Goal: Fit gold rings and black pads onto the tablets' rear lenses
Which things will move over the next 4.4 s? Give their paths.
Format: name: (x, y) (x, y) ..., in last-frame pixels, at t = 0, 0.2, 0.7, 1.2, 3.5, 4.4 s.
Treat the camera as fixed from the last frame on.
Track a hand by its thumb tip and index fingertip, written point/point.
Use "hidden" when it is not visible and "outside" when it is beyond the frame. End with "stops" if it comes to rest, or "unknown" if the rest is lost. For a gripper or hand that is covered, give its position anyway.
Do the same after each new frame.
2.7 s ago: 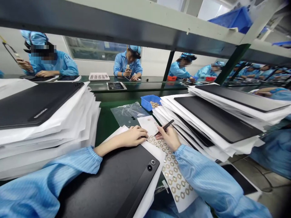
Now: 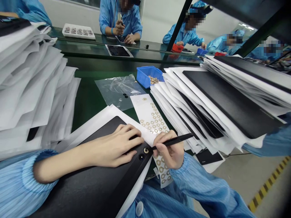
black tweezers: (173, 141) (173, 135) (156, 49) (134, 88) (129, 90) (138, 85)
clear plastic bag: (119, 91) (119, 91) (119, 91) (116, 91) (124, 77) (118, 86)
left hand: (135, 152)/(144, 146) (135, 150)/(145, 141) (137, 153)/(146, 139) (114, 108)/(108, 105) unknown
right hand: (157, 143)/(159, 144) (163, 138)/(164, 141) (154, 50)/(153, 50) (130, 91)/(132, 90) (128, 93)/(129, 98) (129, 92)/(131, 95)

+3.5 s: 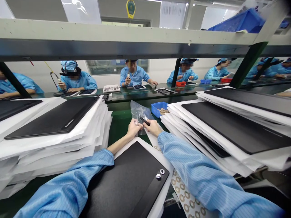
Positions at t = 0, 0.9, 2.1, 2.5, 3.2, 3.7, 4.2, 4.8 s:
black tweezers: (145, 122) (151, 118) (169, 156) (166, 158) (182, 161) (183, 164) stops
clear plastic bag: (140, 113) (137, 120) (139, 122) stops
round black pad: hidden (144, 124) (163, 171) stops
right hand: (144, 124)/(145, 128) (145, 123)/(146, 125) (163, 169)/(167, 172) (163, 169)/(168, 173) (169, 164)/(169, 165) (167, 170)/(170, 168) stops

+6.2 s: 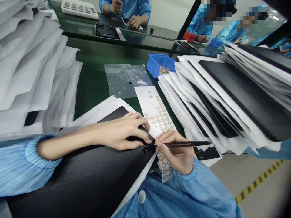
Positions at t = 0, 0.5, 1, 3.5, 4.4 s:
black tweezers: (183, 144) (197, 116) (139, 78) (176, 80) (166, 86)
left hand: (142, 145)/(149, 146) (142, 144)/(149, 138) (142, 137)/(145, 130) (142, 114)/(145, 104) (147, 115)/(150, 107)
right hand: (158, 144)/(162, 146) (169, 113)/(171, 118) (126, 85)/(132, 88) (172, 66)/(160, 88) (159, 83)/(159, 85)

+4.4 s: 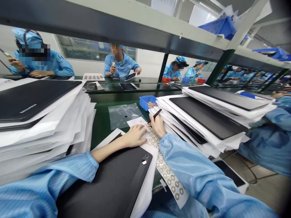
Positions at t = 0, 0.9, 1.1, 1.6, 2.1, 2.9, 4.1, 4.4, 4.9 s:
black tweezers: (155, 116) (159, 127) (158, 139) (158, 139) (160, 142) (159, 138) (158, 139) (161, 142) (162, 141)
left hand: (145, 140)/(147, 133) (146, 138)/(147, 131) (141, 137)/(143, 135) (144, 153)/(146, 155) (142, 153)/(141, 157) (141, 144)/(144, 145) (141, 155)/(144, 158) (139, 162)/(148, 157) (139, 160)/(148, 157)
right hand: (150, 115)/(150, 116) (151, 126)/(153, 130) (152, 138)/(154, 142) (154, 139)/(154, 144) (155, 144)/(156, 148) (154, 137)/(155, 143) (151, 141)/(153, 146) (152, 147)/(153, 148) (154, 145)/(154, 146)

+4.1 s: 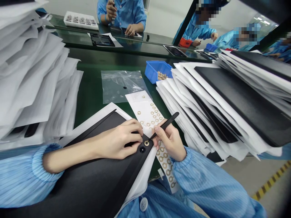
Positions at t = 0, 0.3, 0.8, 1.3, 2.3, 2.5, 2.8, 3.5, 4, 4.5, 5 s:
black tweezers: (165, 126) (170, 131) (171, 130) (170, 132) (165, 49) (134, 71) (128, 84) (129, 80) (129, 81) (127, 81) (135, 77)
clear plastic bag: (122, 86) (122, 86) (122, 86) (122, 86) (122, 86) (122, 86) (121, 85) (121, 78) (122, 77) (122, 78) (119, 85)
left hand: (139, 143)/(142, 147) (135, 151)/(148, 145) (136, 149)/(147, 145) (136, 149)/(147, 146) (131, 130)/(135, 131) (117, 103)/(118, 99) (114, 92)/(105, 88) (116, 74)/(118, 76) (122, 78)/(123, 80) (124, 81)/(125, 82) (108, 90)/(100, 78)
right hand: (155, 128)/(156, 133) (156, 135)/(156, 136) (158, 133)/(158, 134) (157, 136)/(157, 139) (158, 55)/(155, 57) (134, 75)/(135, 78) (125, 87)/(128, 89) (126, 83)/(127, 85) (125, 83)/(128, 87) (125, 83)/(127, 87) (127, 81)/(128, 87)

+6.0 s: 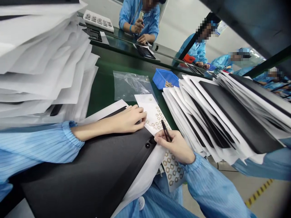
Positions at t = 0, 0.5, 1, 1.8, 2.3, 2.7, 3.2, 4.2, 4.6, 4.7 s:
black tweezers: (166, 131) (162, 130) (179, 128) (176, 135) (176, 135) (175, 134) (176, 136) (156, 85) (146, 80) (152, 80)
left hand: (145, 122)/(142, 124) (145, 122)/(141, 124) (147, 134)/(152, 138) (147, 139)/(150, 143) (147, 139)/(150, 143) (147, 139)/(150, 143) (148, 139)/(150, 143) (149, 136)/(148, 131) (149, 136)/(149, 131) (145, 124)/(145, 121)
right hand: (155, 139)/(155, 142) (154, 139)/(155, 141) (168, 126)/(161, 137) (159, 138)/(165, 139) (158, 138)/(164, 138) (157, 137)/(163, 138) (158, 139)/(164, 140) (144, 84)/(147, 89) (138, 80)/(140, 86) (148, 77)/(146, 87)

